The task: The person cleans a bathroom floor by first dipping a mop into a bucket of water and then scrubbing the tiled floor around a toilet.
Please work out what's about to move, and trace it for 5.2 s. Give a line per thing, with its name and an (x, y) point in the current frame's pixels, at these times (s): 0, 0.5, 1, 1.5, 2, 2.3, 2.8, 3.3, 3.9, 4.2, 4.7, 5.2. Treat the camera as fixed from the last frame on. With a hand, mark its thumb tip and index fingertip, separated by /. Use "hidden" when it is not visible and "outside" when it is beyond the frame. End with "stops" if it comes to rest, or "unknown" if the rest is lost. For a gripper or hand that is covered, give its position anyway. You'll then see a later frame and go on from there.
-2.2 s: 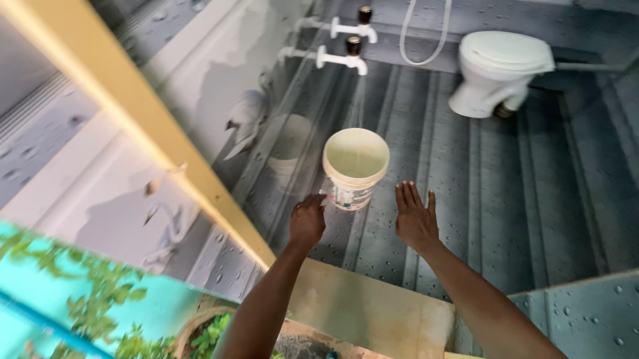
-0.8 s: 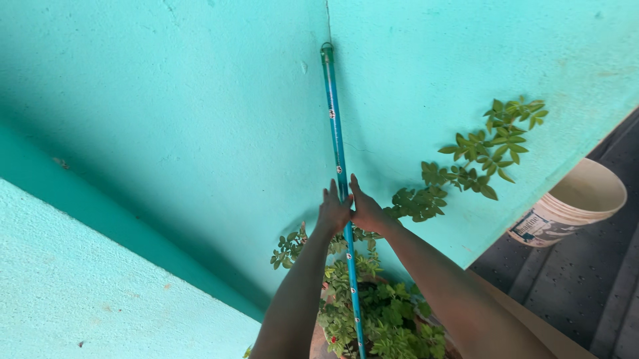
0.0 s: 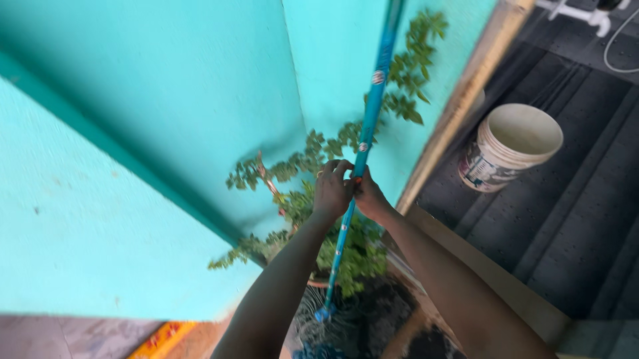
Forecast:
string mop with teal handle: (357, 177) (529, 219) outside outside outside outside outside outside outside outside outside outside
left hand: (353, 179)/(350, 170) (510, 233)/(512, 198) outside outside outside outside outside outside outside outside outside outside
right hand: (351, 188)/(355, 177) (607, 147)/(593, 148) outside outside outside outside outside outside outside outside outside outside

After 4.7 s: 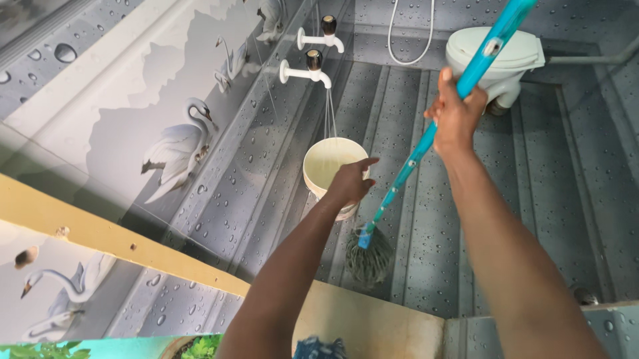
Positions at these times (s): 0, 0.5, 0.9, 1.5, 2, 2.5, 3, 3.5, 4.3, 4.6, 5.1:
string mop with teal handle: (427, 142) (408, 72) (426, 17) outside outside (390, 4) outside outside (370, 5) (360, 18) (352, 15)
left hand: (375, 182)/(378, 156) (397, 115)/(395, 92) (407, 56)/(415, 44) (373, 55)/(367, 41) (348, 53)/(340, 43) (372, 29)/(362, 14) (387, 24)/(374, 1) outside (381, 23)/(369, 18) (376, 17)/(363, 14) (366, 9)/(352, 9)
right hand: (446, 69)/(447, 95) outside outside outside outside outside outside outside outside outside outside

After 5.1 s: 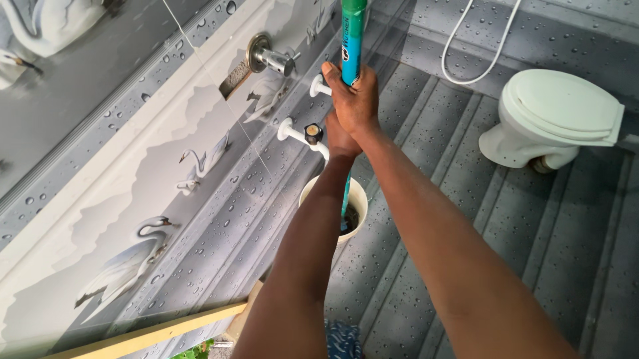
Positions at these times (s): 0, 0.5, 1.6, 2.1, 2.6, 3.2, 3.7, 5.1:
string mop with teal handle: (348, 135) (335, 103) (299, 136) (296, 189) (285, 189) (278, 184) (270, 188) (307, 318)
left hand: (374, 117)/(361, 108) (353, 77)/(348, 77) (298, 114)/(299, 116) (287, 164)/(293, 169) (271, 167)/(278, 172) (264, 163)/(266, 169) (256, 168)/(259, 175) (332, 246)/(332, 248)
right hand: (325, 65)/(343, 92) (306, 25)/(327, 43) (286, 104)/(286, 113) (327, 172)/(328, 167) (316, 152)/(313, 153) (293, 137)/(315, 139) (296, 147)/(297, 132) (359, 188)/(353, 181)

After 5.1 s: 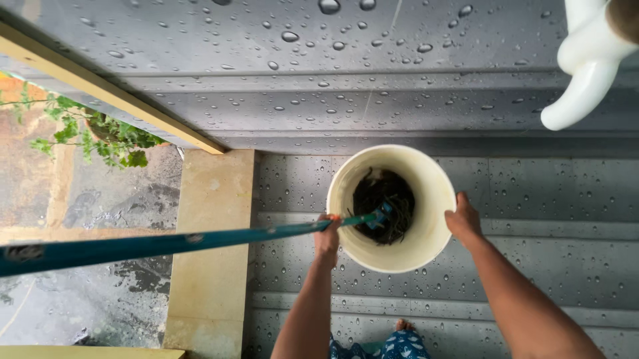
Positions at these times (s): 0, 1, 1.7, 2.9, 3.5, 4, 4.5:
large white paint bucket: (390, 208) (130, 256) outside outside outside outside outside
left hand: (340, 219)/(338, 220) (50, 283)/(50, 284) outside outside outside outside outside
right hand: (450, 214)/(455, 198) (213, 203)/(221, 188) outside outside outside outside outside

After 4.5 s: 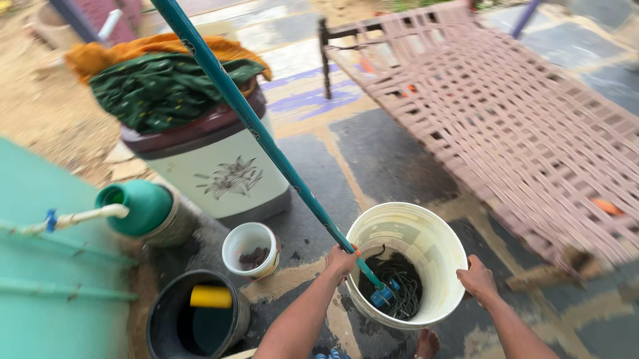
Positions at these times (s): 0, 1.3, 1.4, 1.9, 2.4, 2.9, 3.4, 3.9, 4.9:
string mop with teal handle: (272, 150) outside outside outside outside outside stops
large white paint bucket: (406, 265) (339, 241) (339, 248) (331, 303) (314, 338) (300, 336) stops
yellow plastic mug: (211, 297) (211, 297) (211, 297) (211, 297) (211, 297) (211, 297) (211, 297) (211, 297) (227, 312)
left hand: (359, 255)/(354, 250) (337, 282)/(331, 284) (344, 290)/(338, 294) (352, 345)/(346, 350) outside (328, 339)/(346, 351) (279, 337)/(280, 351) (225, 327)/(224, 355) (236, 325)/(228, 354)
right hand: (459, 273)/(464, 267) (340, 201)/(332, 202) (332, 207)/(325, 208) (311, 256)/(303, 258) (289, 299)/(279, 303) (278, 305)/(253, 315) (248, 345)/outside (215, 293)/(191, 300) (235, 302)/(222, 313)

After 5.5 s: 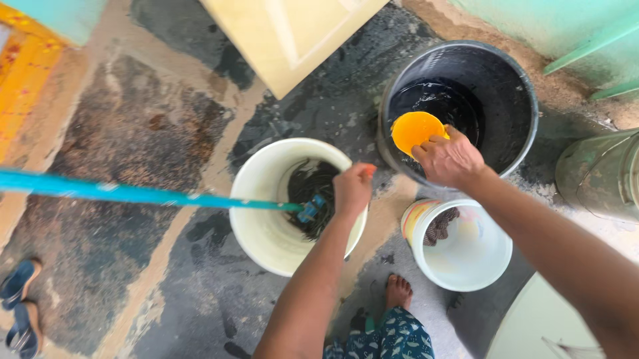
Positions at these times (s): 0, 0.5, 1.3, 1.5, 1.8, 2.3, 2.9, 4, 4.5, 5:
yellow plastic mug: (418, 134) (396, 183) (440, 118) (456, 128) (449, 134) (428, 151) (417, 137) (381, 182) (444, 134) (443, 140)
left hand: (367, 171)/(370, 164) (309, 188)/(307, 178) (371, 136)/(343, 117) (398, 130)/(370, 110) (390, 136)/(370, 113) (391, 136)/(369, 113) (392, 140)/(380, 133) (320, 190)/(322, 186) (404, 134)/(370, 116) (403, 134)/(371, 121)
right hand: (426, 159)/(421, 152) (344, 206)/(351, 201) (425, 153)/(430, 150) (444, 149)/(445, 145) (418, 156)/(415, 153) (399, 166)/(399, 163) (420, 156)/(414, 153) (344, 221)/(340, 208) (436, 160)/(437, 156) (408, 163)/(407, 160)

